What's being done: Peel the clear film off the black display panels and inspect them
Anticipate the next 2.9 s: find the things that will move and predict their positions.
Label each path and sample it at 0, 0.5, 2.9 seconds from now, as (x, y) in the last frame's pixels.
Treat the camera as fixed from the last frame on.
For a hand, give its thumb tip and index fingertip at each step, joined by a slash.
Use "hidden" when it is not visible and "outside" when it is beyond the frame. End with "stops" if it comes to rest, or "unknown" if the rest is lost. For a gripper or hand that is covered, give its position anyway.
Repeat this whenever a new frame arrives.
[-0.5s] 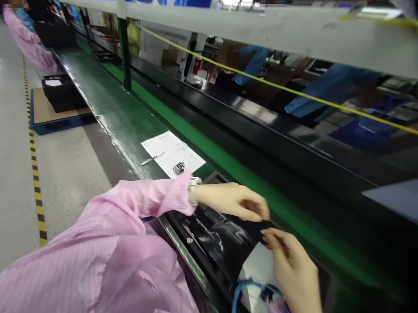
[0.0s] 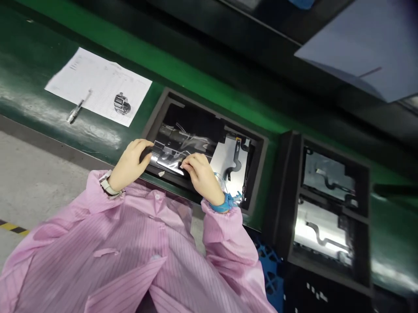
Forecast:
silver pen: (80, 107) (80, 107) (210, 109)
left hand: (191, 160)/(198, 144) (166, 151)/(168, 137) unknown

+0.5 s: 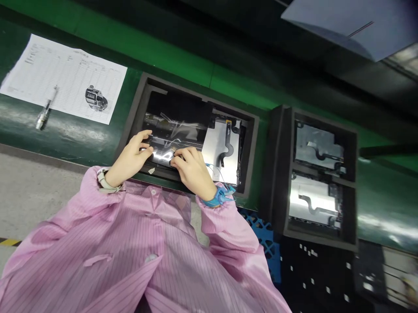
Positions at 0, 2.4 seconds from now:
silver pen: (47, 108) (190, 97)

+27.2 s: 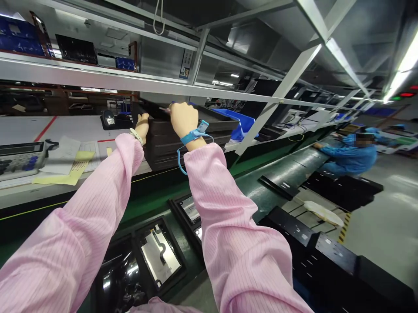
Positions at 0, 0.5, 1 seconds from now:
silver pen: hidden (155, 111) (156, 121)
empty black foam tray: hidden (179, 116) (187, 120)

